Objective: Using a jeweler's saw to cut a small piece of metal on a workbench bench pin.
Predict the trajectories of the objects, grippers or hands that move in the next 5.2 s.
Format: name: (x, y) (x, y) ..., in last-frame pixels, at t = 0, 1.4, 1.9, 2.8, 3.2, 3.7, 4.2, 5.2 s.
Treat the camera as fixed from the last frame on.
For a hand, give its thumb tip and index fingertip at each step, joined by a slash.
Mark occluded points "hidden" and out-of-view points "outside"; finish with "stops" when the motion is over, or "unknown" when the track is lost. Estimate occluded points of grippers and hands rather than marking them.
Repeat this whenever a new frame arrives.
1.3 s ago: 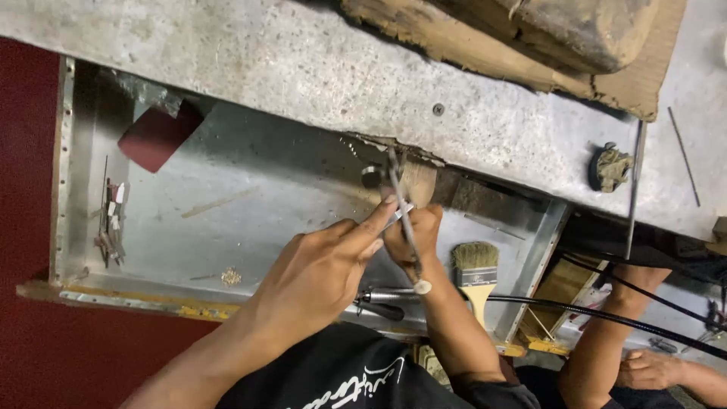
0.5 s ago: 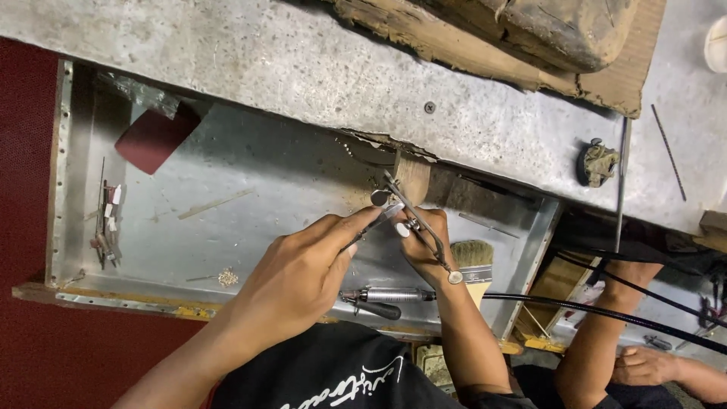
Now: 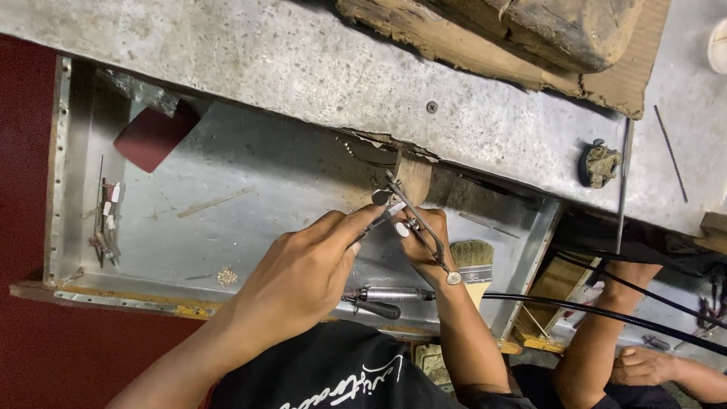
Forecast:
jeweler's saw: (424, 228) (409, 235) (417, 223) (407, 209) (404, 209) (396, 230) (391, 220) (405, 232)
right hand: (399, 215)/(403, 232) (395, 222)/(396, 237) (398, 216)/(401, 234) (384, 196)/(381, 191) (390, 203)/(399, 230) (387, 228)/(389, 240) (396, 225)/(390, 227) (384, 226)/(390, 247)

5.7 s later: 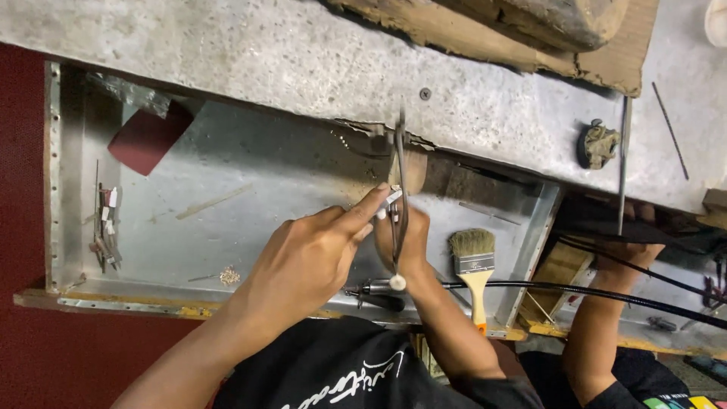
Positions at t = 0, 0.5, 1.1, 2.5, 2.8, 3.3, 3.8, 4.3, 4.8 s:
jeweler's saw: (403, 202) (410, 196) (424, 195) (432, 203) (430, 212) (419, 182) (413, 197) (417, 212) (414, 209)
small metal pliers: (385, 203) (385, 204) (385, 205) (385, 201) (385, 201) (387, 201) (383, 202) (384, 203) (387, 226)
tiny metal piece: (399, 191) (399, 191) (400, 191) (398, 189) (399, 189) (401, 189) (398, 189) (399, 190) (405, 217)
left hand: (348, 238)/(384, 187) (349, 239)/(384, 186) (354, 237)/(384, 187) (357, 237)/(381, 183) (358, 238)/(383, 182) (357, 237)/(381, 185) (357, 236)/(382, 185) (358, 236)/(385, 181) (356, 261)/(385, 210)
right hand: (387, 208)/(391, 229) (387, 195)/(384, 216) (389, 203)/(387, 219) (386, 211)/(390, 228) (387, 207)/(406, 236) (385, 189)/(384, 194) (390, 202)/(395, 219) (394, 210)/(413, 235) (391, 218)/(405, 236)

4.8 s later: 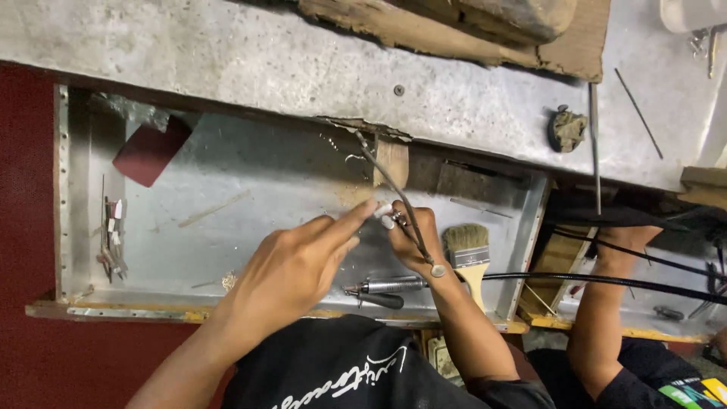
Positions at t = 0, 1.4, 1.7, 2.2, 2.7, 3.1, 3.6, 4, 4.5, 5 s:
jeweler's saw: (404, 204) (560, 318) (551, 318) (567, 296) (577, 270) (568, 251) (416, 210) (374, 206) (562, 206) (613, 193)
small metal pliers: (375, 216) (378, 258) (370, 256) (367, 256) (382, 263) (378, 253) (373, 198) (367, 197) (361, 203) (362, 205)
tiny metal piece: (391, 207) (404, 249) (396, 244) (390, 243) (408, 250) (402, 237) (385, 186) stops
left hand: (348, 251)/(371, 200) (354, 287)/(379, 244) (348, 284)/(370, 241) (346, 286)/(366, 240) (359, 292)/(382, 247) (364, 280)/(380, 239) (351, 236)/(366, 187) (347, 229)/(363, 185) (346, 229)/(361, 185) (353, 230)/(366, 187)
right hand: (383, 214)/(398, 231) (400, 249)/(394, 237) (391, 251)/(388, 231) (415, 217)/(407, 221) (413, 246)/(404, 242) (407, 235)/(397, 229) (385, 201)/(388, 217) (368, 206)/(373, 209) (461, 220)/(441, 204) (532, 198)/(501, 188)

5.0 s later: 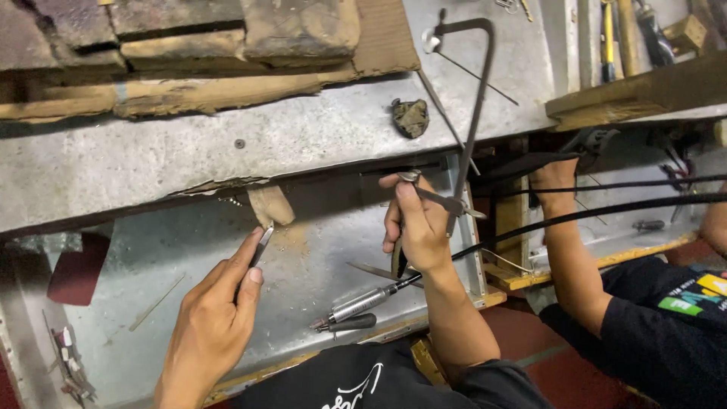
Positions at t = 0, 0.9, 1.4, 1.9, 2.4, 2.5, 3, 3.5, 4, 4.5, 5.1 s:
jeweler's saw: (468, 153) (459, 147) (357, 265) (309, 224) (316, 225) (318, 225) (326, 229) (331, 247) (335, 249) (316, 237) (331, 249)
right hand: (405, 185)/(382, 185) (403, 184)/(382, 188) (327, 244)/(315, 236) (297, 233)/(317, 245) (297, 238)/(295, 223) (301, 235)/(297, 225) (308, 236)/(305, 232) (311, 245)/(325, 257) (317, 244)/(332, 255) (320, 238)/(333, 244) (332, 247)/(327, 246)

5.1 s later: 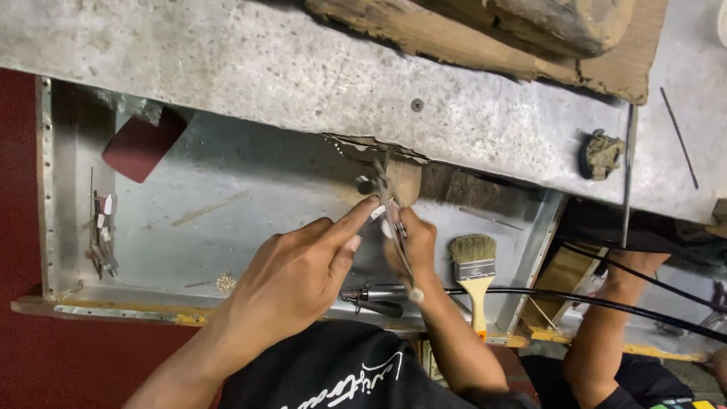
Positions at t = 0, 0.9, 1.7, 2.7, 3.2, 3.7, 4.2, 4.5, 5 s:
jeweler's saw: (396, 233) (413, 233) (407, 223) (410, 236) (410, 239) (396, 238) (388, 222) (391, 229) (396, 226)
small metal pliers: (373, 216) (375, 215) (374, 215) (379, 226) (383, 230) (385, 238) (362, 247) (370, 233) (374, 226)
tiny metal piece: (385, 207) (386, 205) (389, 205) (400, 210) (404, 215) (408, 221) (396, 219) (395, 212) (393, 209)
left hand: (353, 249)/(373, 198) (349, 246)/(374, 195) (352, 246)/(377, 195) (344, 263)/(373, 214) (349, 267)/(379, 217) (360, 268)/(391, 215) (360, 268)/(382, 214) (351, 264)/(376, 207) (350, 259)/(373, 204)
right hand: (398, 231)/(395, 228) (397, 219)/(392, 221) (397, 217)/(394, 229) (381, 230)/(385, 239) (383, 234)/(386, 244) (388, 239)/(382, 238) (378, 228)/(382, 240) (383, 231)/(379, 237) (385, 232)/(383, 238)

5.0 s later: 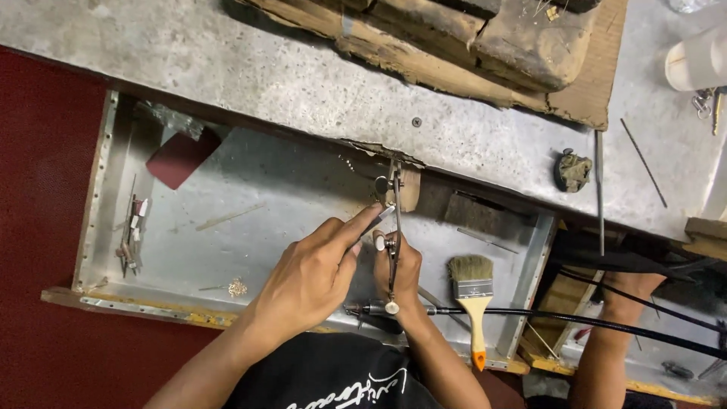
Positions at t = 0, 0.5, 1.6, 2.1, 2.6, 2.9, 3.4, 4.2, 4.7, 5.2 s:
jeweler's saw: (396, 239) (412, 253) (397, 240) (418, 254) (408, 250) (408, 250) (419, 234) (425, 227) (408, 244) (412, 245)
small metal pliers: (376, 220) (386, 233) (376, 219) (384, 232) (387, 224) stops
tiny metal piece: (393, 207) (410, 218) (390, 205) (402, 219) (401, 214) stops
left hand: (354, 249)/(376, 202) (379, 255)/(392, 217) (355, 251)/(375, 205) (369, 258)/(389, 213) (365, 253)/(387, 209) (366, 252)/(387, 207) (360, 251)/(388, 204) (356, 246)/(388, 205) (362, 249)/(388, 206) (364, 246)/(390, 203)
right hand: (386, 244)/(384, 249) (389, 247)/(393, 258) (380, 243)/(379, 252) (388, 248)/(387, 261) (384, 248)/(387, 258) (384, 245)/(390, 258) (397, 218)/(390, 205) (396, 218)/(388, 203) (393, 231)/(389, 233) (392, 232)/(397, 251)

